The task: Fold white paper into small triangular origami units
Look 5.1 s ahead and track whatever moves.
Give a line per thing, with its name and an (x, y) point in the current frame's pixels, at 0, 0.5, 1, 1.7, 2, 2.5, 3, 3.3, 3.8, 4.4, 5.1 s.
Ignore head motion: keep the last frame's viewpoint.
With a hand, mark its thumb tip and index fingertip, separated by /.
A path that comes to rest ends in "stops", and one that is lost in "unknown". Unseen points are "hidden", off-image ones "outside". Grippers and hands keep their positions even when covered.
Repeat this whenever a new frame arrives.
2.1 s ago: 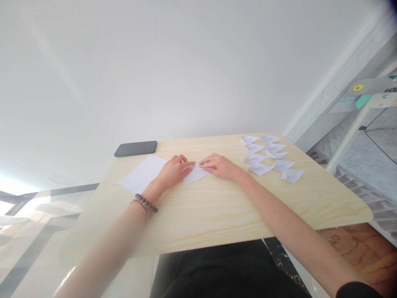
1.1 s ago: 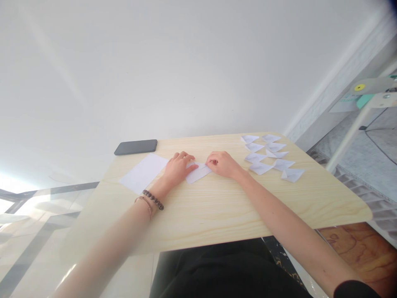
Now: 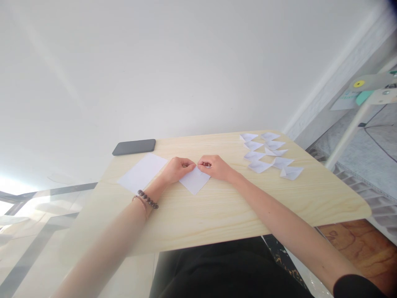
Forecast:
right hand: (201, 167)/(201, 170) (201, 168)/(200, 171) (204, 167)/(204, 170) (204, 164)/(204, 169) (201, 168)/(201, 172) (204, 166)/(204, 171) (207, 168)/(209, 173) (205, 166)/(210, 173) (207, 165)/(210, 171) (203, 169)/(205, 173) (204, 167)/(201, 170)

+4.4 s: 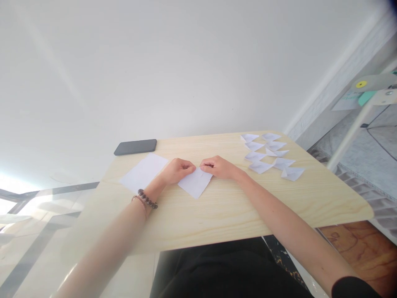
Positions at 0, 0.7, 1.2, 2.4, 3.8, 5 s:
folded white paper: (195, 181) (202, 180) (196, 160) (199, 157) stops
left hand: (194, 169)/(194, 175) (194, 172)/(198, 170) (190, 166)/(193, 164) (195, 170)/(198, 166) (197, 172)/(201, 167) (195, 173)/(199, 170)
right hand: (204, 169)/(206, 173) (204, 167)/(202, 170) (203, 166)/(200, 165) (205, 160)/(206, 164) (206, 158)/(208, 161) (211, 162)/(208, 156)

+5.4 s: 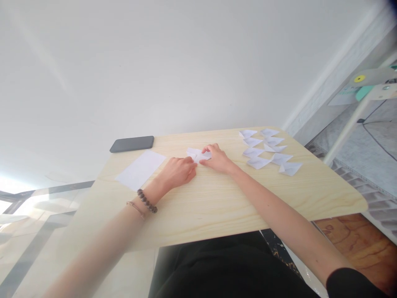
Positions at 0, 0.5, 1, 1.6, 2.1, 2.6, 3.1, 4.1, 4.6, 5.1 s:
left hand: (194, 170)/(195, 168) (195, 171)/(198, 167) (196, 171)/(199, 168) (196, 171)/(200, 168) (196, 172)/(200, 168) (193, 163)/(194, 159) (192, 163)/(191, 154) stops
right hand: (202, 162)/(203, 154) (206, 160)/(205, 153) (213, 158)/(206, 152) (209, 158)/(205, 151) (215, 155)/(207, 150) (202, 161)/(200, 152) stops

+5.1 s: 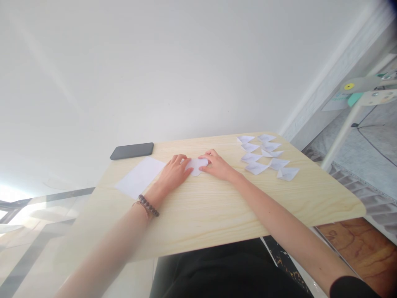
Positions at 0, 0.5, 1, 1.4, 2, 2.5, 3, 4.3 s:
left hand: (192, 169)/(192, 160) (192, 169)/(192, 160) (192, 169)/(192, 167) (192, 169)/(189, 172) (189, 169)/(188, 166) (192, 167)/(190, 164) (192, 164)/(188, 160) (192, 167)/(191, 167)
right hand: (200, 169)/(198, 159) (201, 169)/(198, 160) (200, 169)/(198, 167) (201, 165)/(204, 171) (202, 170)/(203, 166) (199, 166)/(199, 161) stops

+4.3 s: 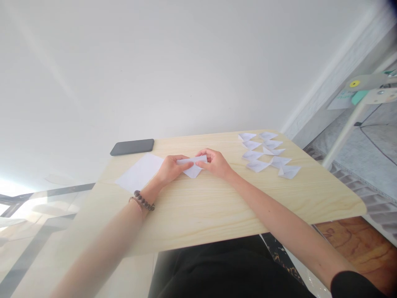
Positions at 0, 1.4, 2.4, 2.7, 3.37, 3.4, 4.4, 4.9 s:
left hand: (193, 164)/(192, 163) (185, 171)/(192, 165) (187, 167)/(191, 162) (189, 164)/(188, 159) stops
right hand: (198, 164)/(197, 158) (202, 165)/(201, 170) (204, 167)/(199, 170) (202, 163)/(202, 166) (206, 163)/(204, 164) (206, 163)/(204, 164) (202, 160)/(197, 159) (202, 159)/(198, 160)

